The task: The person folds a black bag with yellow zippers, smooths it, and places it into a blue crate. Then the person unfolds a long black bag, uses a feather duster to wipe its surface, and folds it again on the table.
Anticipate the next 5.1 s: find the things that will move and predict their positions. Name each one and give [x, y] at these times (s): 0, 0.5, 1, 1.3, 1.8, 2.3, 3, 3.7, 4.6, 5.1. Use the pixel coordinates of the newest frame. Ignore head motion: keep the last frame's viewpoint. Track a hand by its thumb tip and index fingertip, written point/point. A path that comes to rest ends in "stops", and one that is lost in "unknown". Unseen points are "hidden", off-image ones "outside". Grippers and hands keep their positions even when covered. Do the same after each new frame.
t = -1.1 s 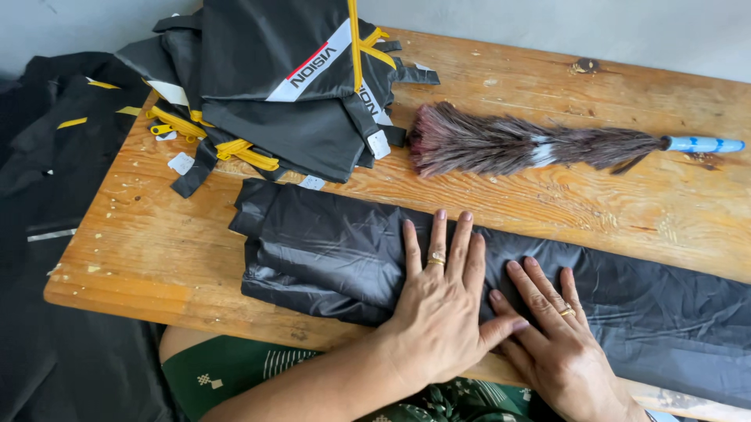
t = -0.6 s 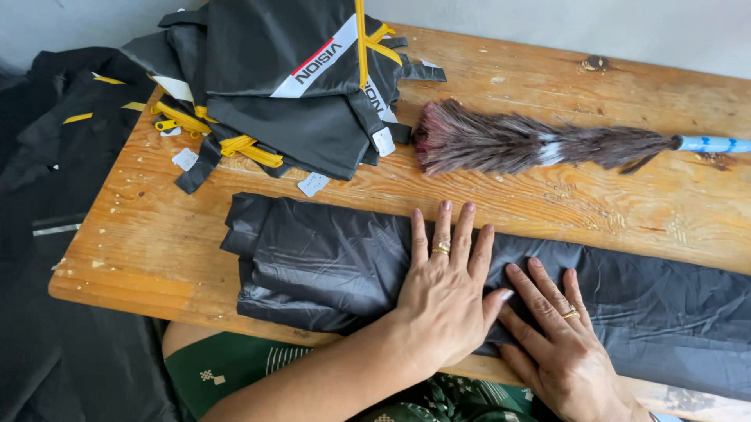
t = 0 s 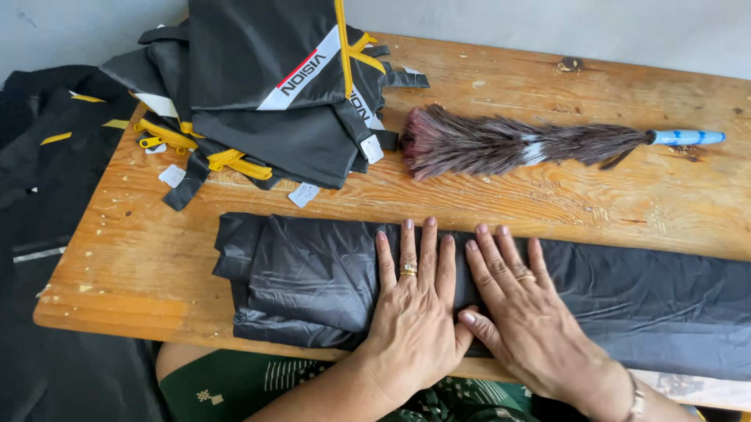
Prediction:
long folded black bag with silver stripe: [557, 301] [614, 309] [615, 311] [623, 316] [632, 319] [631, 319] [638, 315] [624, 311] [622, 296] [549, 290]
left hand: [478, 316]/[450, 238] [490, 307]/[470, 237] [462, 308]/[432, 238] [524, 318]/[500, 243] [478, 339]/[480, 280] [446, 347]/[456, 263] [469, 302]/[439, 236] [468, 300]/[440, 233] [461, 306]/[442, 243] [459, 297]/[444, 234]
right hand: [467, 317]/[475, 243] [526, 314]/[536, 249] [502, 316]/[515, 251] [505, 320]/[515, 254] [494, 355]/[502, 279] [511, 356]/[487, 330] [502, 360]/[485, 326] [499, 352]/[477, 320] [564, 315]/[595, 255] [533, 310]/[566, 254]

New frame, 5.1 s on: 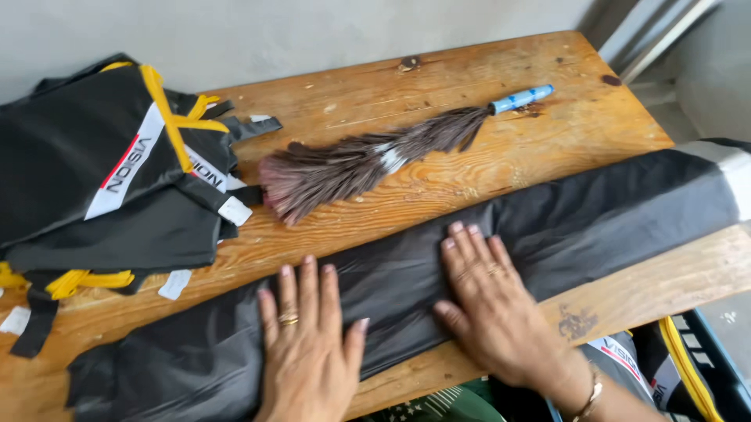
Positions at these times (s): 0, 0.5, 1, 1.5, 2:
long folded black bag with silver stripe: [440, 285] [282, 355] [265, 348] [246, 354] [238, 356]
left hand: [364, 322]/[327, 267] [378, 320]/[341, 261] [345, 320]/[320, 263] [344, 322]/[313, 265] [339, 323]/[307, 268]
right hand: [436, 307]/[442, 246] [372, 362]/[372, 294] [437, 275]/[454, 213] [401, 298]/[392, 246] [429, 269]/[428, 209]

